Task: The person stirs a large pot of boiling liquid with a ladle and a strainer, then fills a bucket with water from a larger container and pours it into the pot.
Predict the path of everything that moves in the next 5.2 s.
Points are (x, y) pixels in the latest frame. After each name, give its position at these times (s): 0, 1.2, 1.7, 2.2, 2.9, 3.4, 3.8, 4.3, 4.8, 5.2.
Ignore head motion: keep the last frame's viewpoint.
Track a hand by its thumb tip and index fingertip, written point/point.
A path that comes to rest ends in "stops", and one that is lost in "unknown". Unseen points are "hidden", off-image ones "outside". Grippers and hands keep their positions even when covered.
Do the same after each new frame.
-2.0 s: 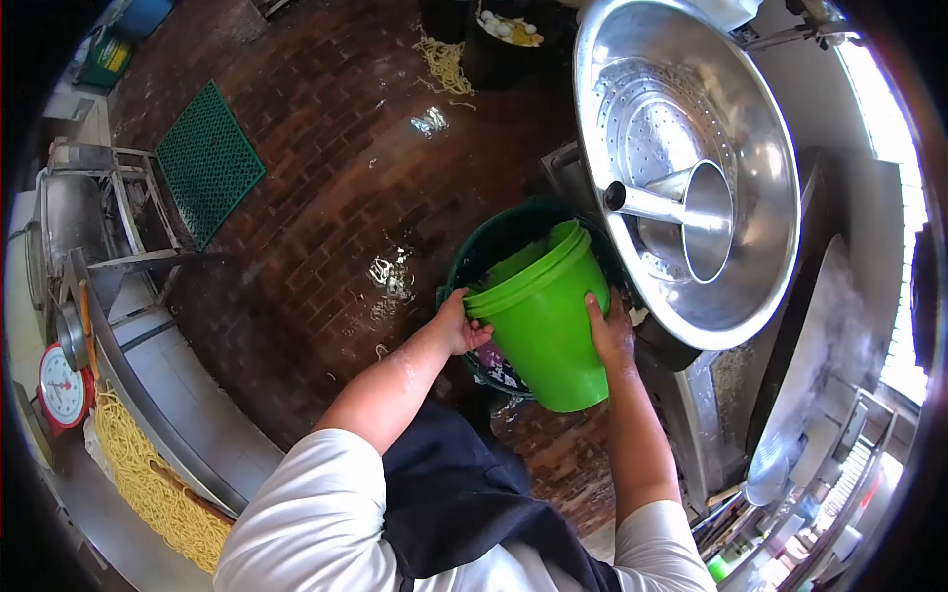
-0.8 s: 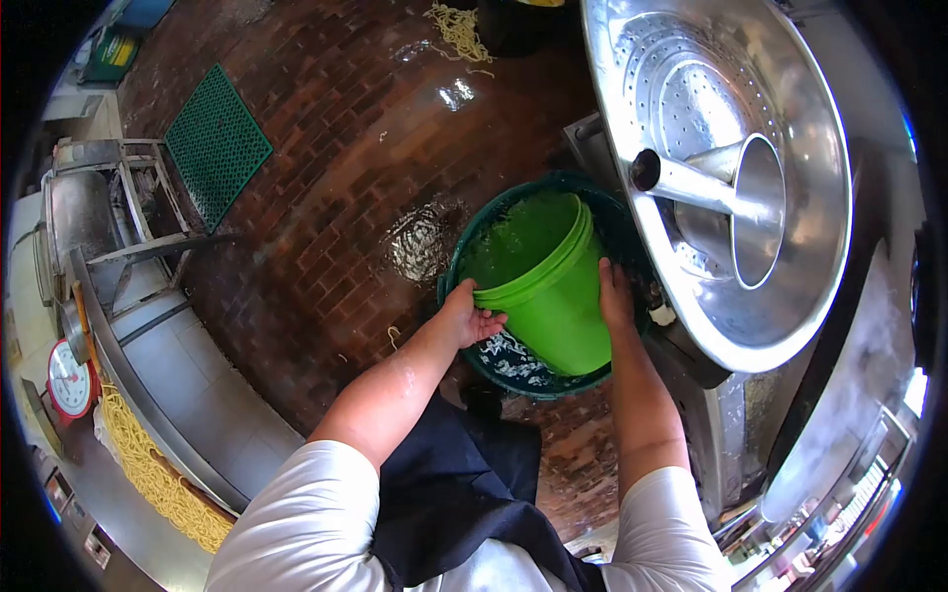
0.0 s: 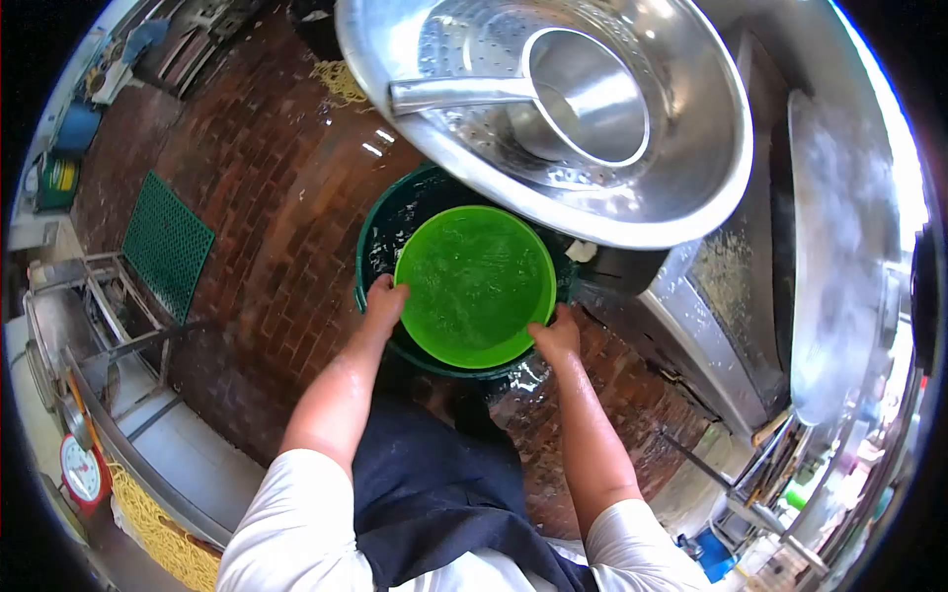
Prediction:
bright green plastic bucket: (474, 287) (743, 544) (830, 486) (841, 440) (865, 443) (857, 480) (799, 542) (533, 486) (431, 281) (431, 268)
left hand: (405, 289)/(404, 282) (757, 525)/(751, 508) (858, 395)/(852, 406) (843, 359)/(842, 375) (838, 392)/(837, 403) (841, 416)/(835, 428) (791, 479)/(791, 486) (395, 432)/(442, 420) (358, 307)/(385, 317) (382, 276)/(394, 293)
right hand: (535, 324)/(556, 306) (743, 564)/(725, 559) (833, 546)/(826, 528) (888, 458)/(874, 448) unknown

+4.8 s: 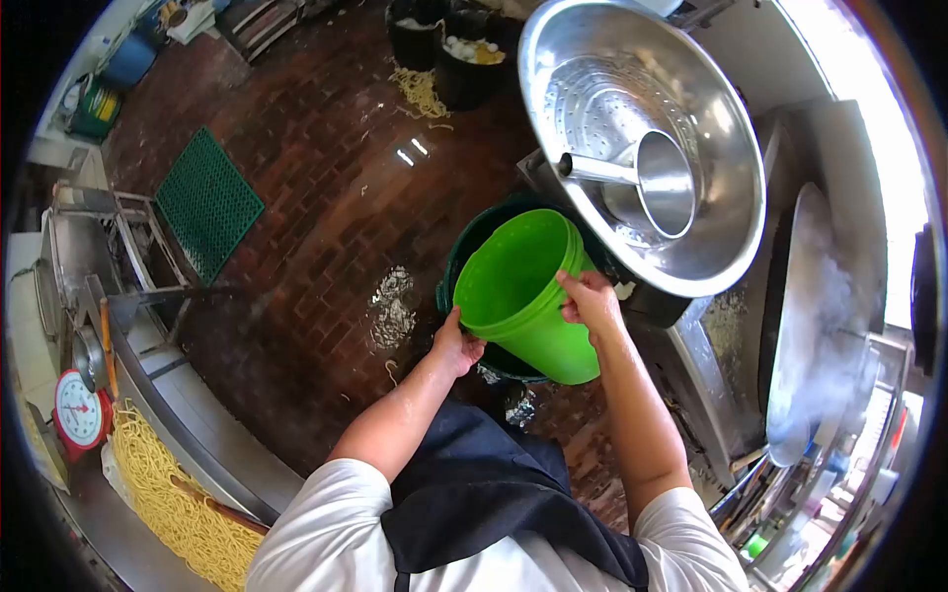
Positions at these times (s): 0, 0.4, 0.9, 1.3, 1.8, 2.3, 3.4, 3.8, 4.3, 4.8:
bright green plastic bucket: (533, 295) (522, 285) (517, 277) (512, 275) (508, 278) (515, 284) (575, 357) (681, 450) (763, 520) (801, 485)
left hand: (455, 304)/(475, 316) (475, 283)/(483, 298) (460, 278)/(469, 289) (460, 271)/(470, 281) (458, 276)/(467, 283) (491, 315)/(483, 318) (516, 353)/(520, 340) (663, 435)/(665, 420) (782, 462)/(777, 458) (818, 423)/(816, 434)
right hand: (560, 275)/(570, 281) (545, 233)/(553, 242) (527, 223)/(534, 232) (528, 226)/(534, 235) (528, 232)/(532, 242) (562, 286)/(575, 283) (613, 389)/(610, 381) (687, 479)/(679, 474) (753, 569)/(742, 561) (825, 526)/(817, 511)

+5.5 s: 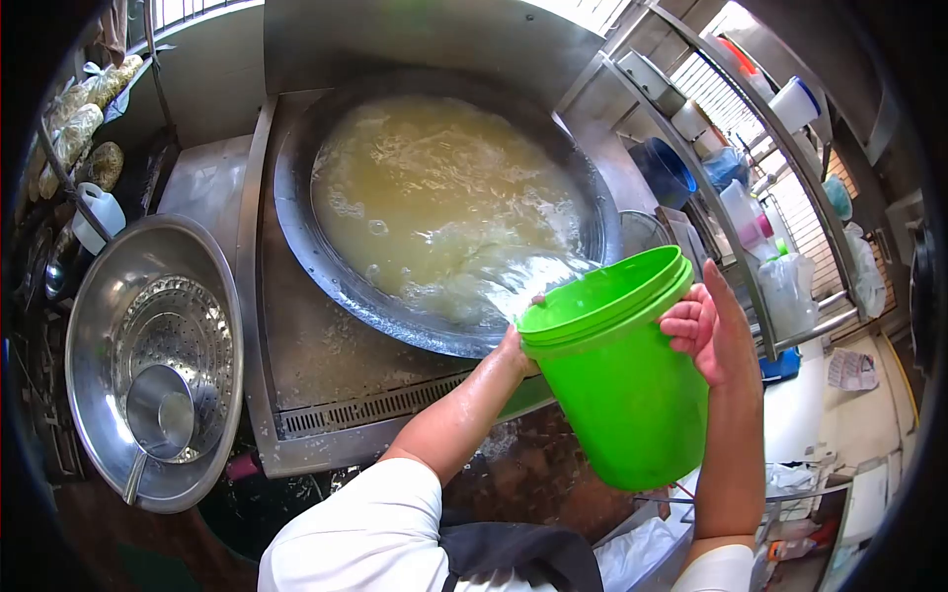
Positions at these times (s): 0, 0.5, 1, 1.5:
bright green plastic bucket: (619, 364) (656, 331) (686, 382) (526, 585)
left hand: (548, 292)/(586, 296) (583, 310)/(589, 321) (595, 331)/(604, 345) (402, 544)/(434, 536)
right hand: (714, 260)/(673, 290) (672, 180)/(661, 227) (758, 265)/(726, 291) (644, 574)/(607, 582)

